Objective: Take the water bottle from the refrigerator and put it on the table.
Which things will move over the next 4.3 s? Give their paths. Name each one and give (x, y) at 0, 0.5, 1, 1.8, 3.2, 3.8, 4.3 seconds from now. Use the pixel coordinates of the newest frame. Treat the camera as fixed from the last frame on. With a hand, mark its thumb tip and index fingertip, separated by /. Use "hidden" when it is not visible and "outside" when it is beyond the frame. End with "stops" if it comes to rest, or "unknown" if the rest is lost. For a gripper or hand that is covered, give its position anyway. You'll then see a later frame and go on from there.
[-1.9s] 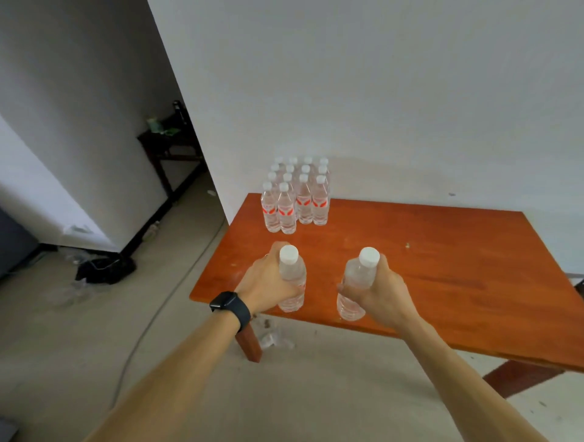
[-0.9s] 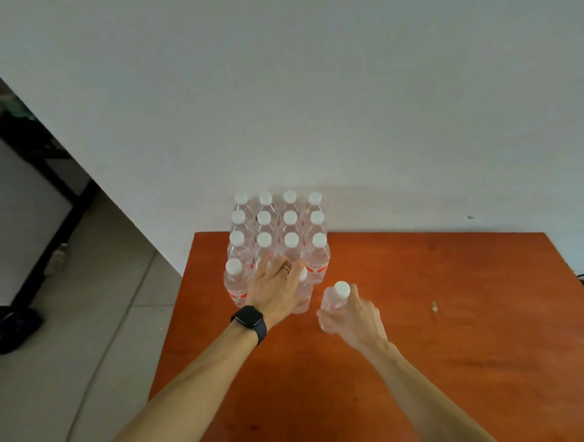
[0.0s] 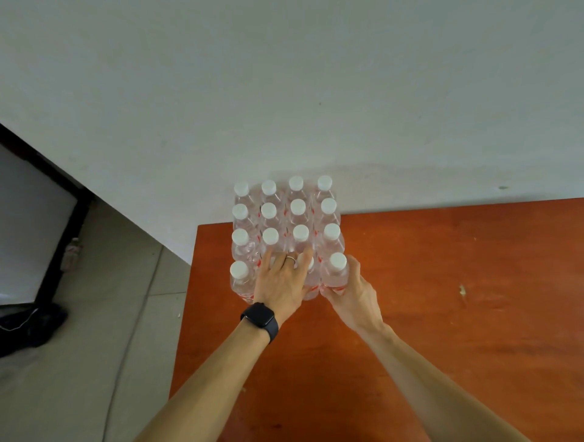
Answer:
left hand: (303, 290)/(303, 249) (312, 285)/(304, 247) (343, 274)/(340, 235) outside unknown
right hand: (322, 286)/(344, 255) (318, 289)/(341, 257) (389, 308)/(404, 275) unknown

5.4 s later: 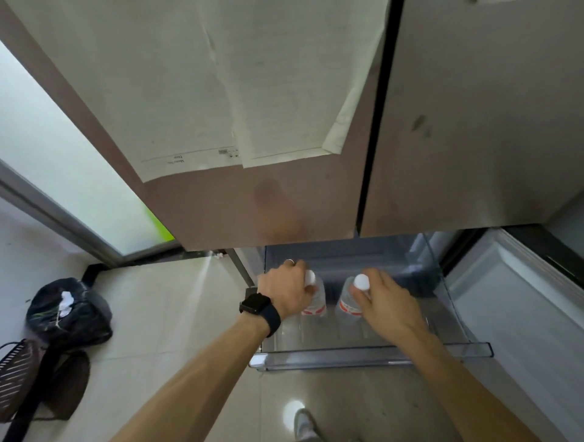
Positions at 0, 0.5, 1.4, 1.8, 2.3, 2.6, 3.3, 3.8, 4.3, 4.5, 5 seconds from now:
clear water bottle with red label: (313, 296) (314, 300) (276, 316) outside hidden hidden hidden hidden hidden hidden hidden
clear water bottle with red label: (352, 297) (344, 297) (349, 304) outside hidden hidden hidden hidden hidden hidden hidden
left hand: (316, 284)/(304, 270) (327, 322)/(317, 287) (299, 319)/(270, 293) outside unknown
right hand: (356, 288)/(363, 275) (328, 316)/(337, 285) (338, 318)/(346, 281) outside/(155, 437) unknown

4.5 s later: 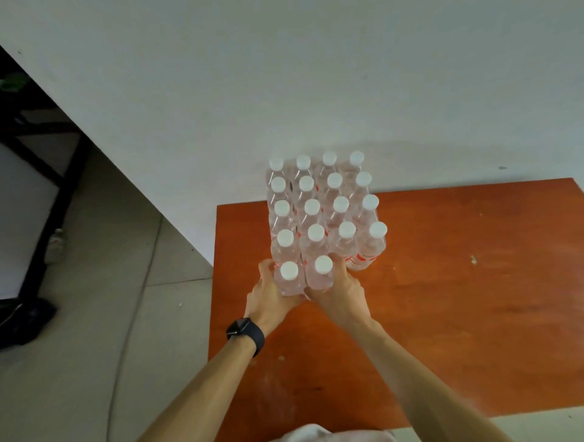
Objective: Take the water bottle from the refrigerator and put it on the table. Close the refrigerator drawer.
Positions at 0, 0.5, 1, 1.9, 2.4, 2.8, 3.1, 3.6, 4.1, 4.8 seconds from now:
clear water bottle with red label: (289, 279) (293, 274) (294, 277) (325, 317) hidden hidden hidden hidden hidden hidden
clear water bottle with red label: (319, 275) (323, 274) (326, 277) (354, 312) hidden hidden hidden hidden hidden hidden
left hand: (309, 294)/(277, 262) (307, 286)/(288, 259) (313, 290)/(293, 260) (489, 412)/(471, 383) unknown
right hand: (308, 281)/(328, 253) (308, 288)/(331, 249) (303, 290)/(328, 249) outside unknown

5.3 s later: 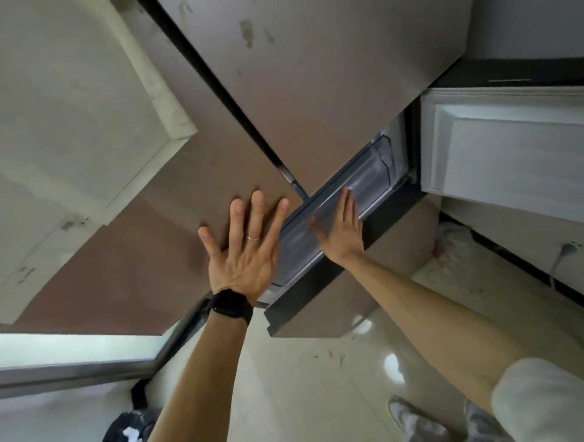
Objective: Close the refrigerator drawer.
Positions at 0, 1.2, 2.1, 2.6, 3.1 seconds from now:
clear plastic refrigerator drawer: (333, 214) (352, 205) (352, 205) (352, 205) hidden
refrigerator compartment door with white lining: (506, 146) outside (480, 293) (355, 305) (342, 266)
left hand: (276, 230)/(280, 201) (320, 160)/(316, 74) (209, 207)/(139, 124) (134, 220)/(26, 154) (137, 221)/(41, 152)
right hand: (307, 217)/(345, 187) (524, 100)/(544, 51) (425, 204)/(449, 138) (323, 208)/(376, 160) (304, 234)/(355, 164)

